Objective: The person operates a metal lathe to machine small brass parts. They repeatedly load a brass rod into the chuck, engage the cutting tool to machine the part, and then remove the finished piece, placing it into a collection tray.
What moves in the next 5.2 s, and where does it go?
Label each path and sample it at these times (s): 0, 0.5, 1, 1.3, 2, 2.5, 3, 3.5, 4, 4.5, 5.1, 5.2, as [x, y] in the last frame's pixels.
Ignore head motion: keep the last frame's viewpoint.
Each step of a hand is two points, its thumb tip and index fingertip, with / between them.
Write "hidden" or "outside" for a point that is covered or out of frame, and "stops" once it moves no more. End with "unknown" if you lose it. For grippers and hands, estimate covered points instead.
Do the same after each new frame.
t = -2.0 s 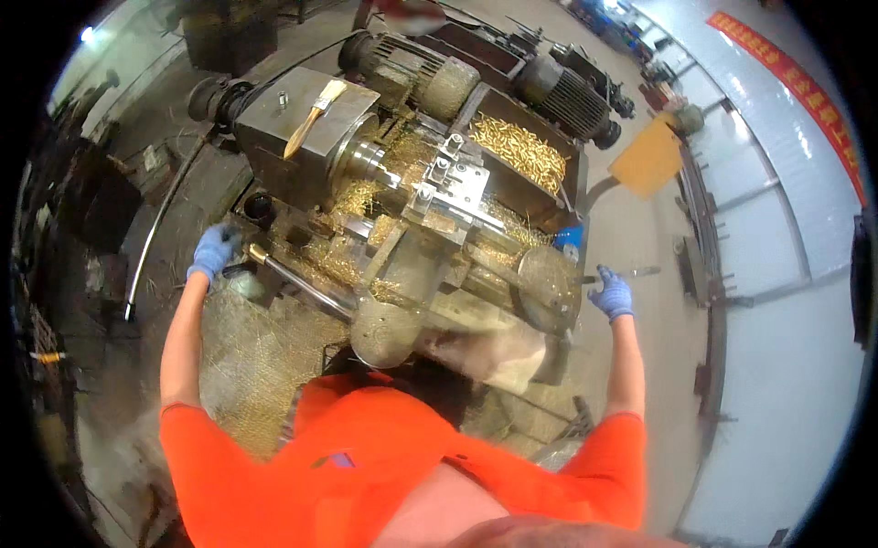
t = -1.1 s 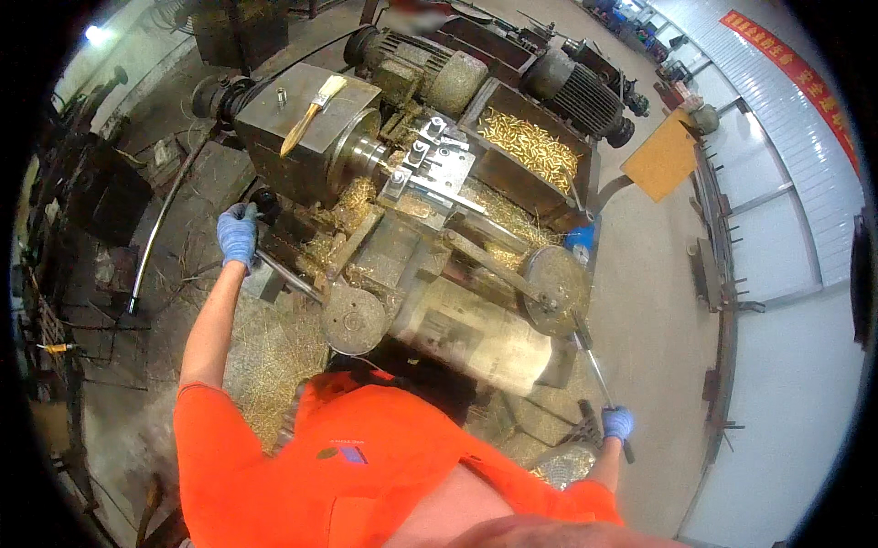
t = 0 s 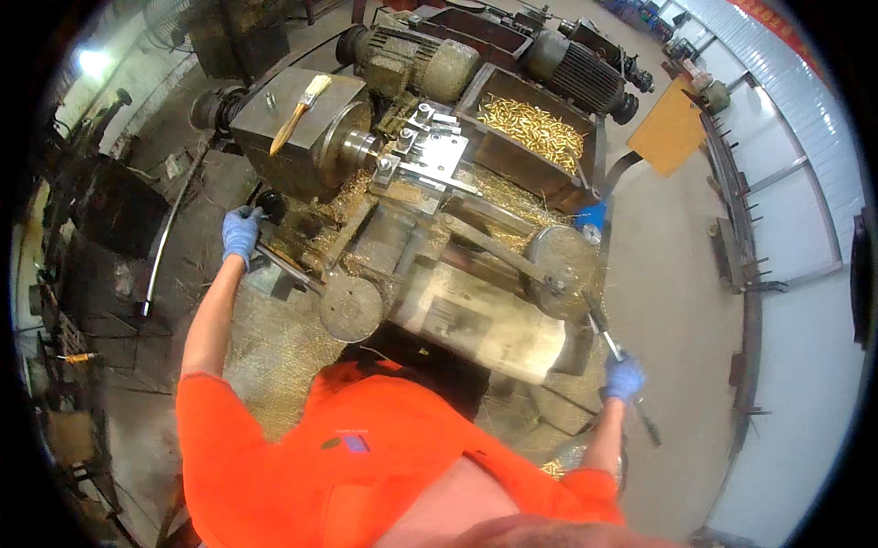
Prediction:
long flat steel feed lever: [621, 367] [640, 320] [632, 349] [630, 352] [631, 353] [631, 357] [630, 359] [629, 363] [627, 367] [625, 371] stops
brass-tipped chrome cross-slide lever: [285, 267] [272, 318] [268, 325] [269, 318] [272, 316] [280, 315] stops
left hand: [255, 209]/[255, 215] [233, 290]/[235, 296] [230, 299]/[231, 307] [232, 295]/[231, 299] [236, 297]/[236, 301] [274, 283]/[271, 279] stops
right hand: [613, 355]/[624, 353] [653, 335]/[663, 332] [649, 374]/[654, 377] [645, 379]/[651, 382] [642, 380]/[648, 385] [640, 384]/[646, 389] [639, 388]/[644, 393] [637, 392]/[642, 398] [635, 397]/[639, 403] [632, 401]/[634, 408] [626, 406]/[631, 412] [625, 408]/[629, 414]

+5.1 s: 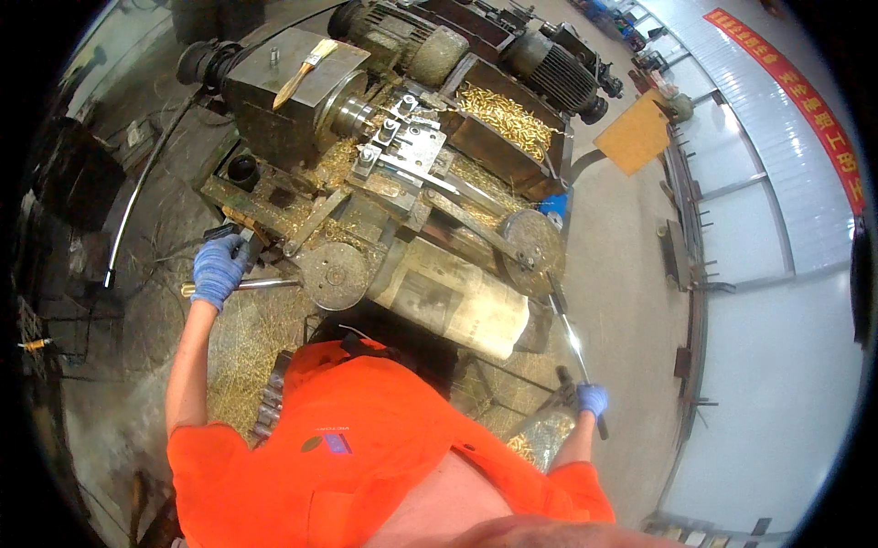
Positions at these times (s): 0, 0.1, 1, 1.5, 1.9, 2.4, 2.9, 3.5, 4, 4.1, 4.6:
long flat steel feed lever: [579, 356] [578, 357] [575, 357] [603, 284] [598, 269] [595, 305] [586, 337] [589, 342] stops
brass-tipped chrome cross-slide lever: [252, 285] [252, 285] [252, 285] [248, 298] [252, 348] [255, 367] [282, 333] [287, 329] stops
left hand: [245, 246]/[239, 244] [245, 245]/[239, 243] [240, 246]/[234, 243] [214, 275]/[209, 282] [223, 341]/[226, 360] [231, 368]/[237, 384] [294, 335]/[280, 336] stops
right hand: [583, 384]/[588, 390] [582, 386]/[586, 392] [569, 366]/[582, 365] [596, 284]/[608, 273] [593, 270]/[602, 262] [593, 302]/[599, 301] [583, 345]/[594, 341] [597, 370]/[602, 375] [596, 373]/[600, 379] stops

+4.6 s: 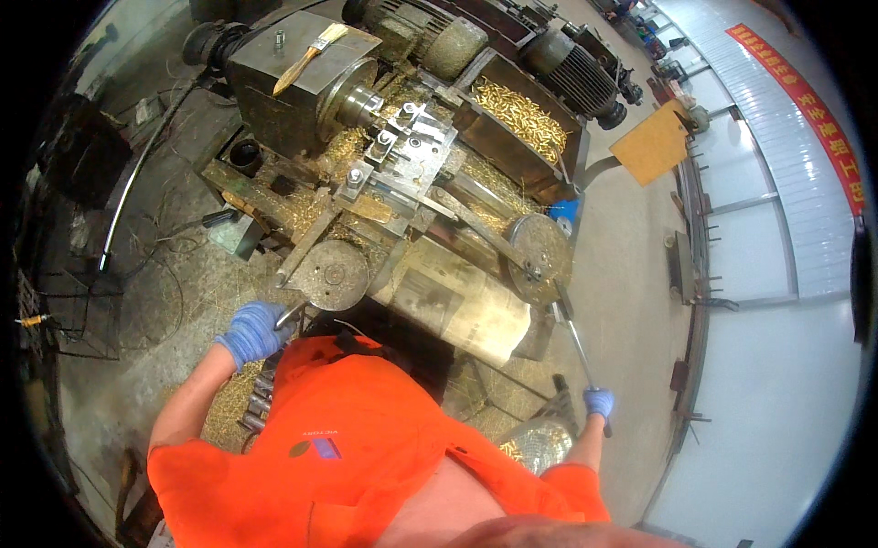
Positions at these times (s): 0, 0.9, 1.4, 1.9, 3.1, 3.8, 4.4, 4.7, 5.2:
long flat steel feed lever: [584, 358] [579, 362] [575, 362] [610, 287] [570, 364] [611, 237] stops
brass-tipped chrome cross-slide lever: [280, 321] [280, 322] [277, 326] [267, 352] [259, 219] [284, 238] [278, 227] stops
left hand: [292, 327]/[279, 326] [293, 329]/[280, 328] [290, 337]/[280, 335] [219, 350]/[229, 361] [230, 155]/[226, 163] [250, 167]/[245, 175] [215, 210]/[210, 200] [229, 219]/[217, 218] [219, 231]/[215, 225]
right hand: [590, 388]/[593, 395] [584, 395]/[587, 400] [563, 370]/[576, 370] [590, 280]/[600, 275] [551, 331]/[563, 336] [532, 269]/[534, 262] [570, 383]/[579, 379] [545, 372]/[550, 373] [557, 269]/[563, 267]

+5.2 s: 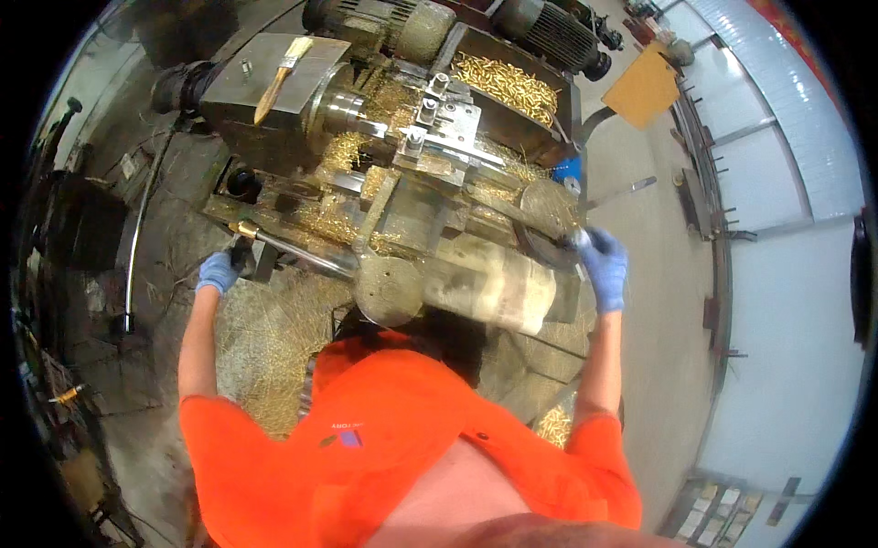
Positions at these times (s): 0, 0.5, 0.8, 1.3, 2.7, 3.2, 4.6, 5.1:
long chrome collet lever with black grip: [141, 226] [143, 218] [164, 225] [178, 235] stops
wooden-handled paintbrush: [281, 77] [281, 77] [281, 77] [281, 77] [281, 77] [281, 77] [372, 116] [399, 83]
small brass part: [368, 118] [368, 119] [363, 117] [381, 209] [437, 247] [482, 265] hidden hidden
left hand: [235, 261]/[229, 256] [144, 289]/[134, 291] [169, 290]/[157, 296] [281, 206]/[285, 200] [418, 242]/[429, 254] [407, 244]/[403, 261] [390, 126]/[383, 121] [407, 83]/[400, 80]
right hand: [576, 236]/[581, 232] [362, 138]/[378, 126] [356, 138]/[375, 126] [386, 241]/[400, 230] [432, 283]/[437, 264] [455, 270]/[463, 250] [493, 278]/[503, 268] [500, 290]/[508, 283]

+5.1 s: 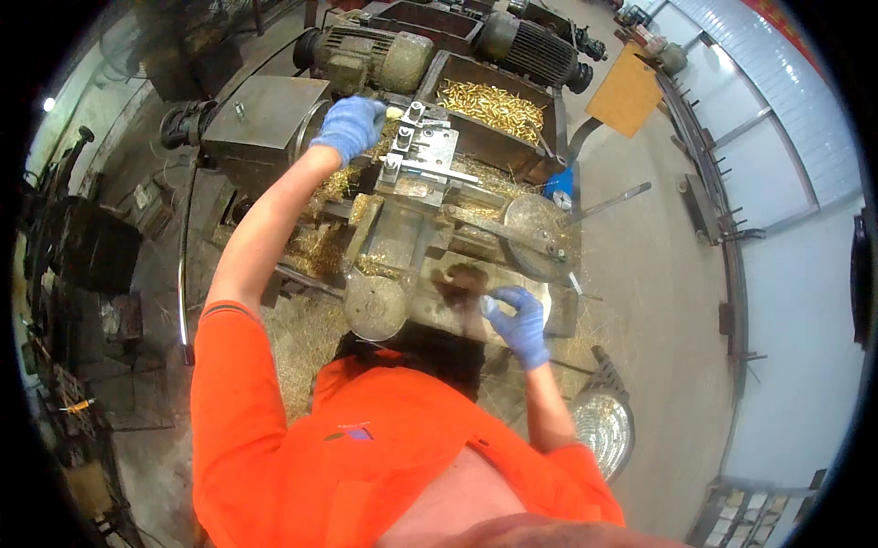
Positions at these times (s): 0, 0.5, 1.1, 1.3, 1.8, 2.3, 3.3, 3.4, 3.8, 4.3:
wooden-handled paintbrush: [376, 115] [375, 64] [379, 117] [376, 115] [315, 72] [291, 106] [275, 114] stops
small brass part: hidden hidden hidden hidden hidden hidden [586, 420] [585, 395] [478, 283] [445, 286]
left hand: [382, 114]/[377, 112] [380, 66]/[375, 64] [383, 121]/[378, 119] [374, 124]/[373, 121] [312, 80]/[305, 72] [257, 121]/[256, 101] [206, 153]/[211, 136] [266, 189]/[276, 169] [467, 278]/[479, 284] [449, 274]/[431, 284]
right hand: [484, 303]/[494, 297] [490, 312]/[497, 305] [492, 321]/[499, 316] [502, 322]/[509, 317] [516, 335]/[520, 334] [555, 376]/[557, 377] [576, 419]/[583, 418] [578, 400]/[580, 394] [467, 327]/[474, 292] [436, 313]/[445, 302]

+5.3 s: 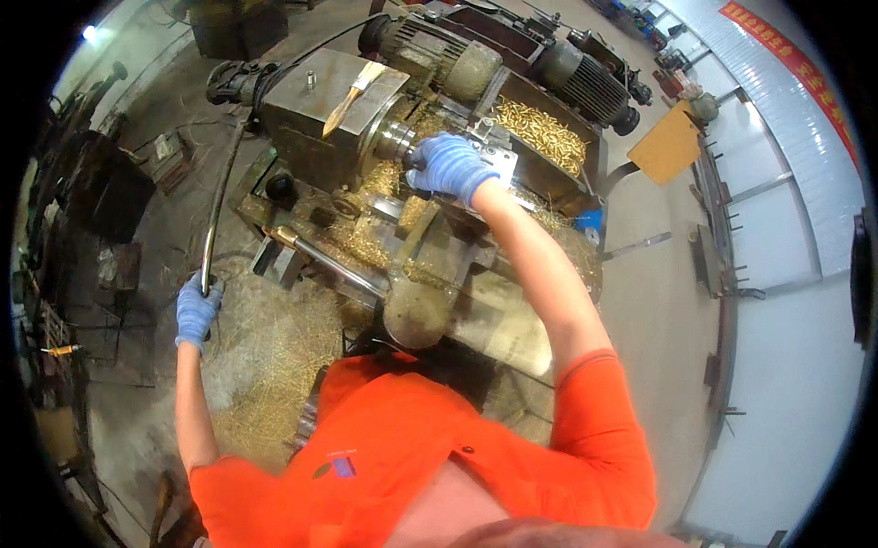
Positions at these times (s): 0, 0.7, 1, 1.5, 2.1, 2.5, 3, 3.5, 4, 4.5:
long flat steel feed lever: [637, 245] [637, 245] [637, 245] [637, 245] [634, 245] [634, 297] [618, 368] [613, 374] [610, 368] [634, 315]
brass-tipped chrome cross-slide lever: [329, 263] [329, 263] [329, 263] [329, 263] [331, 266] [328, 264] [315, 259] [314, 257] [313, 257] [307, 277]
long chrome collet lever with black grip: [219, 201] [206, 206] [175, 183] [174, 209] stops
left hand: [219, 284]/[213, 282] [185, 284]/[178, 271] [139, 244]/[140, 235] [270, 262]/[266, 254] [296, 206]/[288, 200] [289, 200]/[286, 209] [275, 190]/[268, 197] [275, 186]/[269, 191] [276, 188]/[269, 194] [259, 228]/[256, 237]
right hand: [415, 178]/[424, 165] [408, 172]/[423, 163] [407, 172]/[421, 164] [540, 238]/[550, 227] [607, 271]/[613, 248] [608, 295]/[618, 291] [623, 389]/[627, 395] [615, 396]/[619, 403] [607, 391]/[614, 395] [631, 317]/[640, 317]

